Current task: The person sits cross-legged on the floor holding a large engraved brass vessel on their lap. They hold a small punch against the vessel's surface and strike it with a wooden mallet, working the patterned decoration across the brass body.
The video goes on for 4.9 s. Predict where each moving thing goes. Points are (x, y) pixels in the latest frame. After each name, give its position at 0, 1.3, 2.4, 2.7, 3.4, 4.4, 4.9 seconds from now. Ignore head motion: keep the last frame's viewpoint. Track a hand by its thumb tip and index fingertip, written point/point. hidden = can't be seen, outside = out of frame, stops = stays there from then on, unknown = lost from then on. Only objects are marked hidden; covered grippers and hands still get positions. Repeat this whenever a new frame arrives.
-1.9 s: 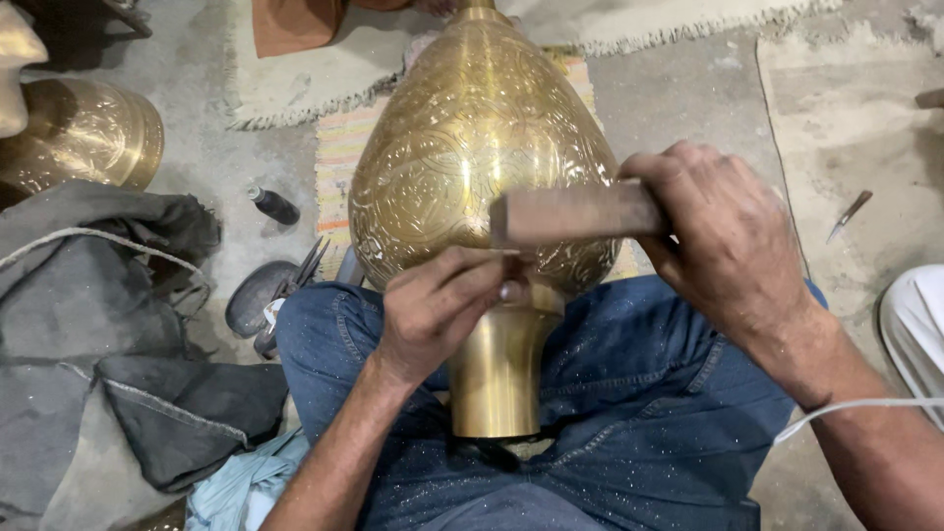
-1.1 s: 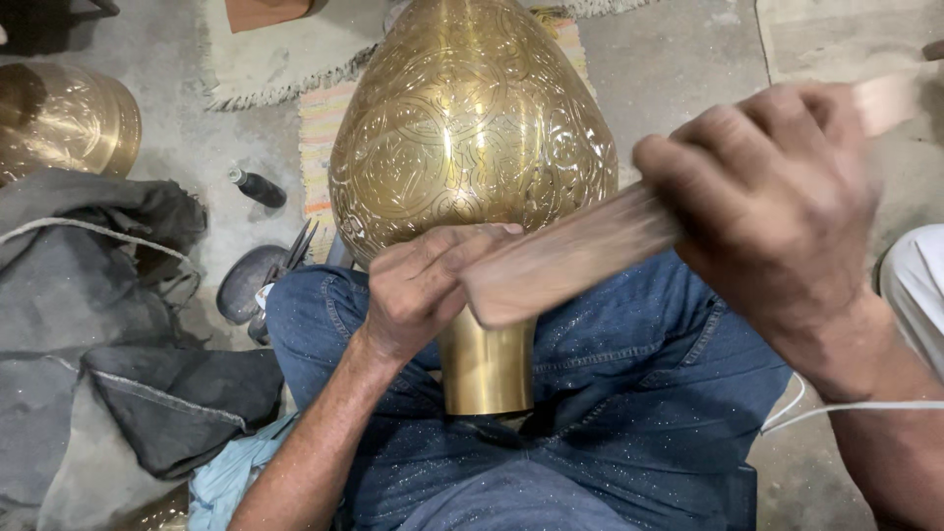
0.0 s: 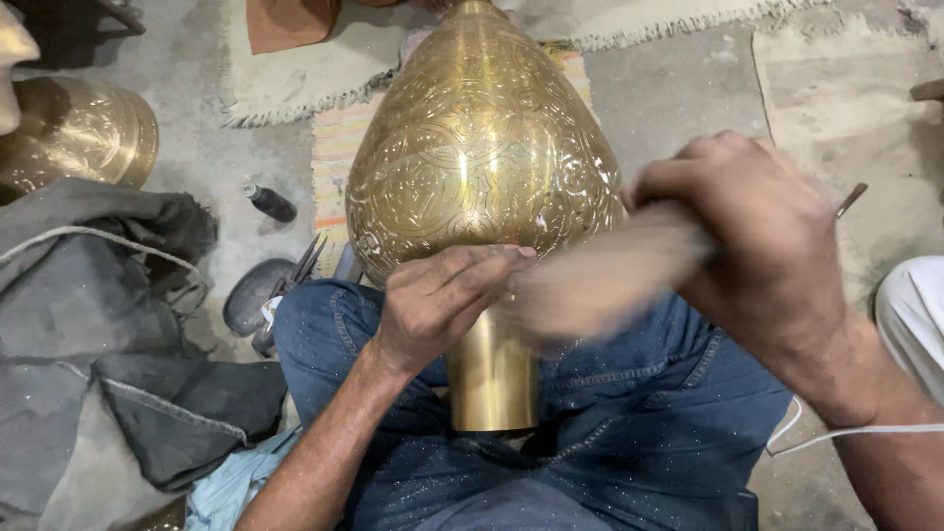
wooden mallet: (656, 251) (669, 221) (670, 250) (662, 221) (673, 259) (677, 225) (677, 226)
left hand: (506, 285)/(510, 255) (499, 289)/(500, 263) (485, 285)/(499, 253) (485, 283)/(490, 260) (493, 283)/(505, 245) (488, 274)/(507, 242) (486, 283)/(509, 250)
right hand: (623, 202)/(638, 184) (631, 196)/(652, 187) (665, 186)/(671, 176) (637, 191)/(656, 177) (668, 194)/(675, 173) (652, 191)/(674, 180) (645, 189)/(670, 177)

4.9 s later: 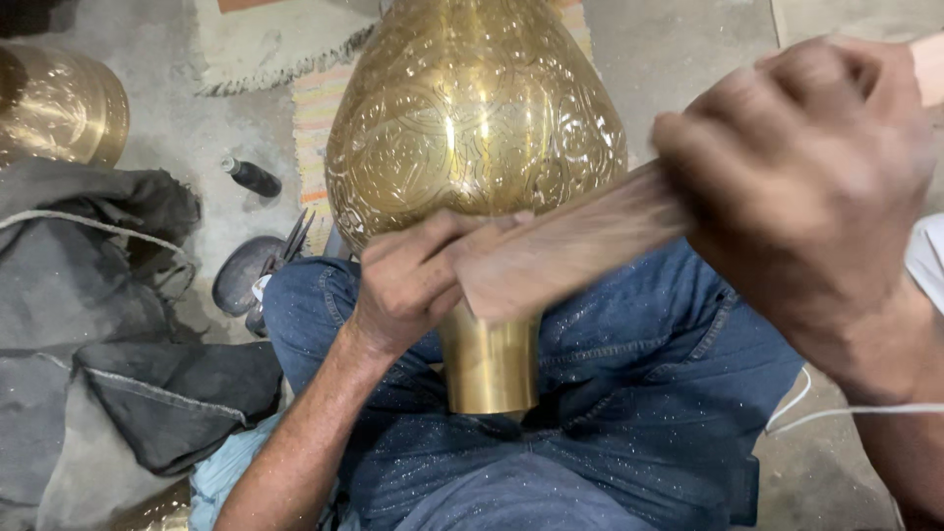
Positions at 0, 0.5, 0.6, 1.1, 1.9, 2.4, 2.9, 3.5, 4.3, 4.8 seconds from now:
wooden mallet: (686, 192) (690, 181) (667, 179) (657, 145) (675, 207) (735, 226) (752, 215) (705, 203) (732, 222) (771, 210)
small metal punch: hidden hidden hidden (352, 169) (468, 223) (530, 251) (539, 246) (543, 245) (549, 243) (555, 244)
left hand: (481, 257)/(504, 222) (468, 255)/(471, 239) (479, 252)/(477, 235) (367, 173)/(345, 135) (496, 253)/(493, 229) (515, 257)/(532, 220) (522, 258)/(539, 216) (521, 252)/(542, 213) (528, 255)/(550, 214) (530, 260)/(562, 214)
right hand: (652, 151)/(680, 136) (655, 140)/(681, 135) (641, 146)/(674, 123) (683, 136)/(693, 116) (675, 172)/(687, 157) (686, 161)/(703, 146) (694, 163)/(696, 153) (703, 149)/(725, 135) (694, 149)/(717, 142) (679, 149)/(721, 128)

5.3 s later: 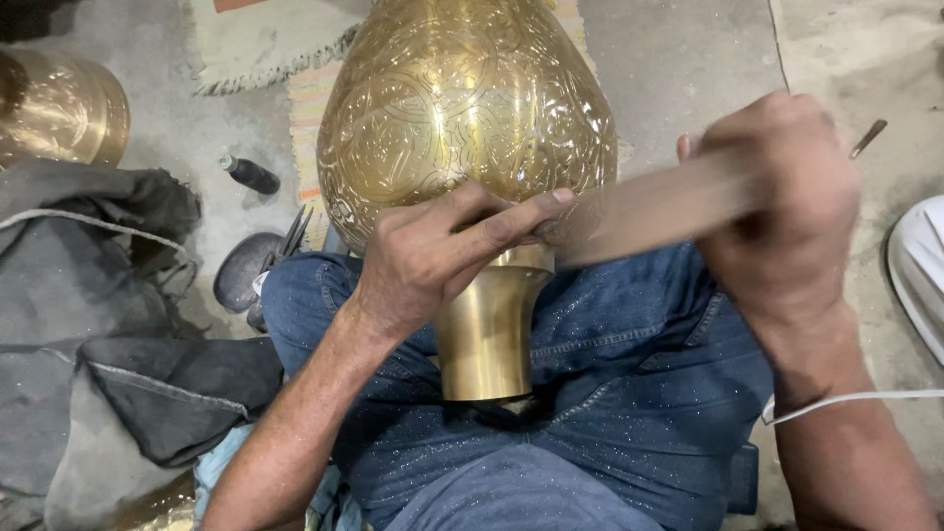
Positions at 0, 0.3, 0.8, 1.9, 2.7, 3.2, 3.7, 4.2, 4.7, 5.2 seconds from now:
wooden mallet: (693, 196) (688, 192) (669, 156) (700, 164) (699, 144) (686, 168) (693, 165) (754, 136) (692, 170) (686, 173)
small metal punch: (549, 232) (541, 222) (528, 206) hidden hidden hidden hidden (558, 203) hidden hidden
left hand: (525, 244)/(552, 207) (522, 235)/(541, 203) (516, 232)/(527, 185) (514, 231)/(509, 202) (525, 221)/(531, 174) (527, 231)/(539, 183) (525, 237)/(539, 186) (525, 226)/(555, 176) (531, 228)/(563, 173) (527, 237)/(543, 194)
right hand: (673, 146)/(707, 123) (687, 150)/(700, 150) (673, 172)/(671, 123) (710, 148)/(719, 128) (709, 139)/(713, 117) (671, 142)/(699, 130) (695, 148)/(717, 142) (701, 136)/(713, 140) (699, 151)/(725, 132) (697, 151)/(698, 137)

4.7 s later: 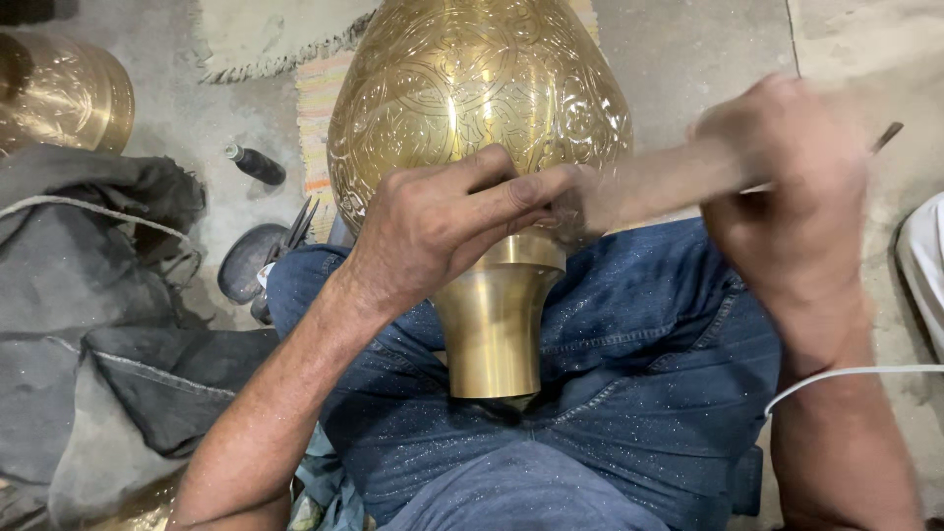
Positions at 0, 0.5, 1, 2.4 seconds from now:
wooden mallet: (708, 170) (702, 173) (696, 169) (716, 108)
left hand: (542, 225)/(578, 170) (538, 234)/(557, 190) (540, 223)/(555, 186) (523, 218)/(521, 167)
right hand: (715, 150)/(744, 131) (714, 151)/(716, 136) (709, 148)/(711, 129) (689, 118)/(734, 70)

